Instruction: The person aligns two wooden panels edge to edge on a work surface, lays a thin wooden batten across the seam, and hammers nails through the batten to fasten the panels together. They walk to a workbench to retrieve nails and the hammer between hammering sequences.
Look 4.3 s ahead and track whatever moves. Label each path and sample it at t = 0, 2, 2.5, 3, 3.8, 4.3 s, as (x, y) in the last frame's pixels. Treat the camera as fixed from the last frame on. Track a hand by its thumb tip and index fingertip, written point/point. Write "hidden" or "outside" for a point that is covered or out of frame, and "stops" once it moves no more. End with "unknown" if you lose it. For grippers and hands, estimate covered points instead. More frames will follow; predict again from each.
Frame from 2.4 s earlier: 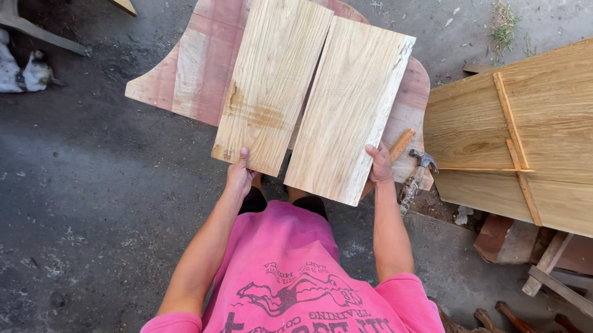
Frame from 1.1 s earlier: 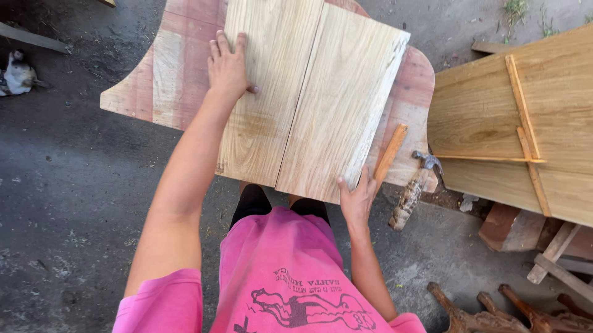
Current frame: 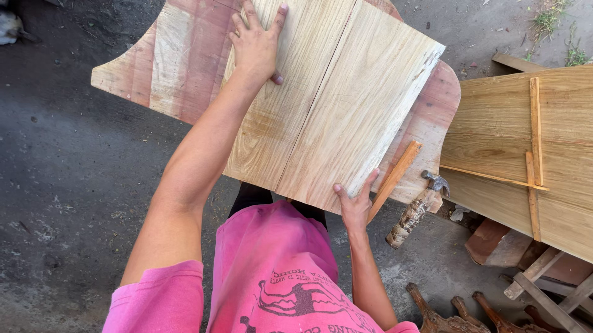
wooden panel with white edge: (357, 111) (369, 112) (366, 114) (365, 113) (374, 111) (372, 111)
right hand: (334, 184)/(379, 170) (311, 206)/(316, 168) (308, 205)/(314, 168) (308, 200)/(323, 161) (365, 125)/(416, 99) (356, 133)/(410, 102)

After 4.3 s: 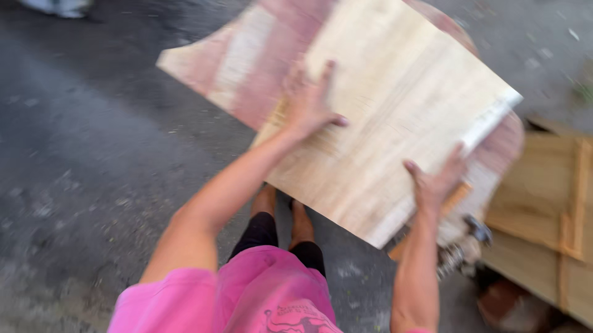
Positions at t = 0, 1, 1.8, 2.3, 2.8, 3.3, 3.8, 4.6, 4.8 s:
wooden panel with brown stains: (341, 100) (330, 100) (328, 97) (328, 99) (326, 103) (321, 100) (317, 97) (322, 97) (322, 99)
wooden panel with white edge: (422, 146) (403, 142) (400, 141) (401, 144) (400, 143) (398, 146) (396, 140) stops
left hand: (346, 125)/(330, 59) (338, 124)/(321, 56) (346, 97)/(323, 35) (342, 99)/(324, 40) (343, 109)/(326, 46) unknown
right hand: (402, 164)/(462, 145) (393, 163)/(454, 144) (383, 174)/(439, 148) (382, 175)/(437, 150) (385, 174)/(440, 149) (393, 175)/(453, 155) (374, 222)/(393, 225) (365, 215)/(375, 208) (365, 215)/(375, 209)

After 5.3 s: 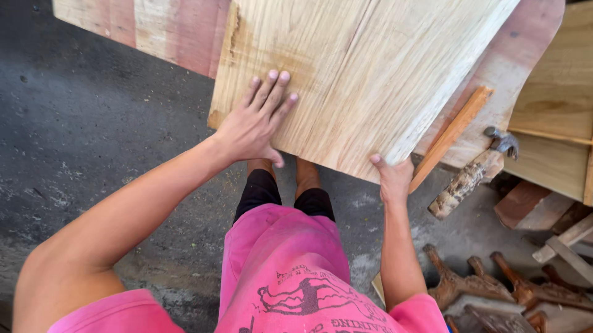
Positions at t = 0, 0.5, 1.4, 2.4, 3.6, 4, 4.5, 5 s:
wooden panel with brown stains: (292, 39) (289, 44) (286, 40) (304, 19) (307, 24) (306, 22) (303, 23) (299, 20)
wooden panel with white edge: (403, 63) (402, 66) (396, 67) (406, 77) (407, 84) (404, 84) (399, 89) (403, 54)
left hand: (284, 144)/(293, 83) (286, 128)/(302, 99) (283, 132)/(300, 95) outside (311, 8)/outside (306, 8)/outside (305, 13)/outside outside
right hand: (371, 153)/(389, 137) (371, 152)/(388, 137) (365, 150)/(390, 139) outside/(512, 22) (453, 3)/(515, 35) (420, 22)/(516, 41) (413, 27)/(509, 44) outside/(529, 10)

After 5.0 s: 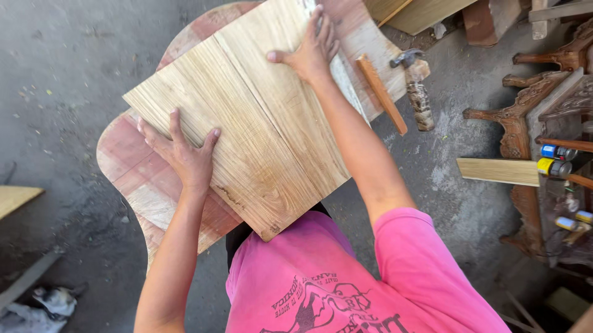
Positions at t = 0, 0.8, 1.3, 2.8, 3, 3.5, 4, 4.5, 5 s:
wooden panel with brown stains: (232, 143) (209, 143) (212, 142) (233, 154) stops
thin orange wooden batten: (381, 94) (374, 91) (356, 95) (250, 100) (247, 100) (248, 103) (252, 124) (263, 101) (260, 107)
claw hammer: (416, 90) (416, 90) (416, 90) (398, 71) (389, 69) (396, 73) (397, 74) (353, 38) (333, 54)
left hand: (220, 133)/(175, 109) (211, 140)/(166, 140) (252, 164)/(221, 157) (276, 134)/(254, 118) (247, 113)/(236, 92) (238, 115)/(236, 100) (271, 122)/(269, 123) (272, 94)/(282, 95) (268, 99)/(281, 103)
right hand: (260, 55)/outside (370, 93)/(361, 93) (359, 102)/(346, 92) (373, 89)/(389, 58) (382, 99)/(402, 70) (389, 95)/(400, 87) (393, 103)/(398, 95) (365, 62)/(363, 52) (351, 79)/(339, 58)

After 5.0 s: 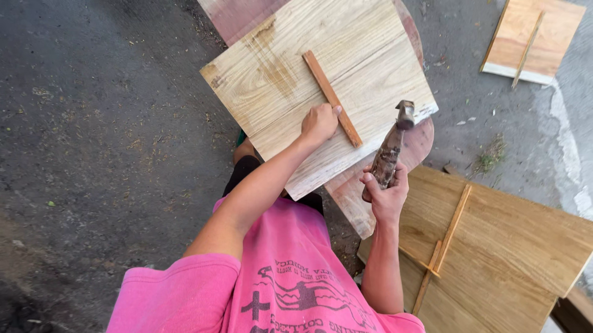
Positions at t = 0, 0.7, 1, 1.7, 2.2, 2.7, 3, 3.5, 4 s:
thin orange wooden batten: (332, 99) (338, 99) (338, 99) (334, 92) (331, 89) (332, 91) (334, 94) (325, 89) (327, 94)
claw hammer: (390, 150) (368, 100) (378, 103) (378, 98) (341, 81) (333, 71) (333, 71) (333, 78) (411, 187)
left hand: (340, 105)/(333, 120) (346, 104)/(338, 116) (346, 104)/(338, 118) (344, 96)/(337, 111) (343, 96)/(336, 110) (342, 97)/(338, 108) (344, 97)/(339, 111) (339, 98)/(337, 112) (337, 116)/(345, 112)
right hand: (367, 171)/(382, 161) (360, 137)/(371, 131) (366, 140)/(385, 126) (369, 141)/(389, 120) (347, 117)/(360, 112) (343, 108)/(357, 103) (345, 103)/(360, 101) (344, 110)/(361, 109) (388, 202)/(392, 209)

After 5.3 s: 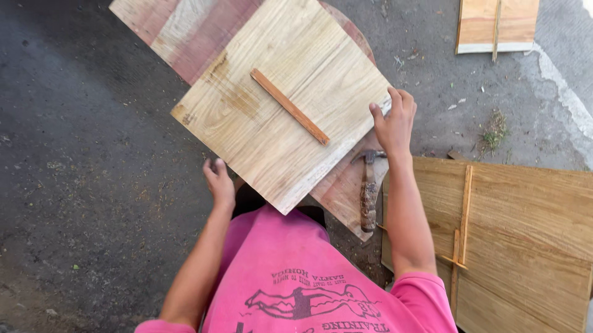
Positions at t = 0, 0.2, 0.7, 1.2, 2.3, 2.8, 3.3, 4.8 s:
claw hammer: (369, 190) (369, 190) (369, 190) (376, 178) outside hidden hidden outside
left hand: (220, 160)/(209, 157) (227, 159)/(224, 153) (331, 178)/(310, 144) (317, 177)/(310, 144) (302, 312)/(301, 307) outside outside outside
right hand: (371, 106)/(390, 88) (358, 64)/(369, 45) (318, 144)/(329, 122) (360, 198)/(383, 197) outside outside outside outside

